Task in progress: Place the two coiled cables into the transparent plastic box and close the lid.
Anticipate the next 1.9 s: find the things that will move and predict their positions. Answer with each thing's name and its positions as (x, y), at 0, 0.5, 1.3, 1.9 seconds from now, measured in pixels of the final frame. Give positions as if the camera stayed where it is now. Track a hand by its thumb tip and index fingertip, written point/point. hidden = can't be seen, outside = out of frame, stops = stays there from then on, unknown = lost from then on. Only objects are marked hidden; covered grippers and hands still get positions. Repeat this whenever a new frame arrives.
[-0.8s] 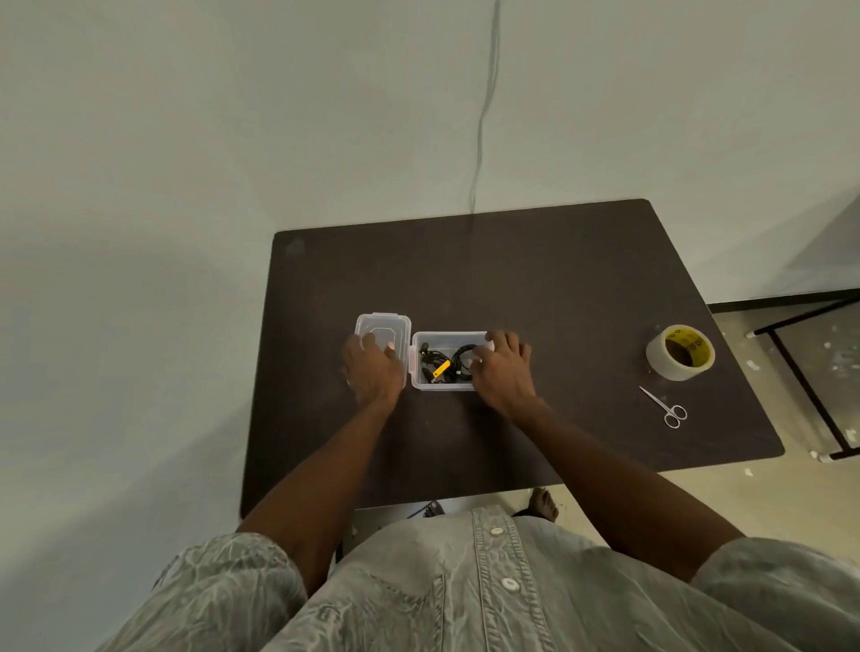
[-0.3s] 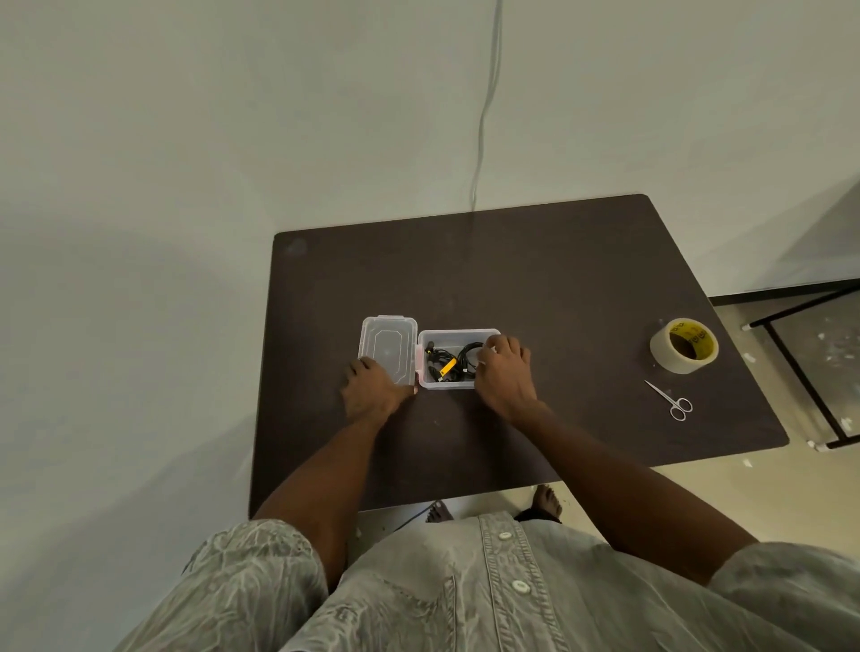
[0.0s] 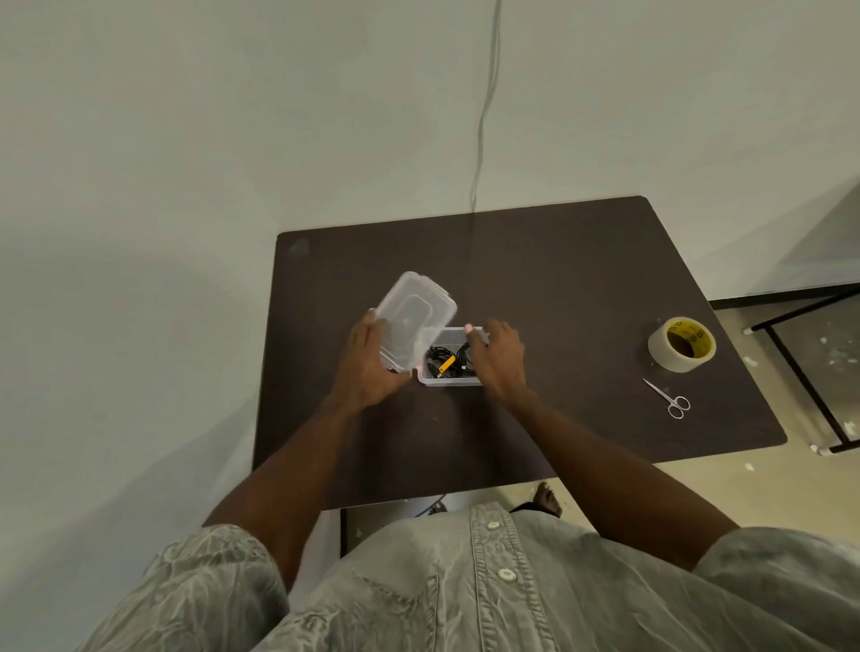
transparent plastic lid: (411, 320) (460, 359) stops
left hand: (410, 373)/(384, 319) (431, 359)/(425, 338) (420, 366)/(425, 357) (413, 356)/(409, 354)
right hand: (471, 328)/(474, 334) (507, 352)/(506, 360) (499, 343)/(495, 353) (507, 342)/(507, 347)

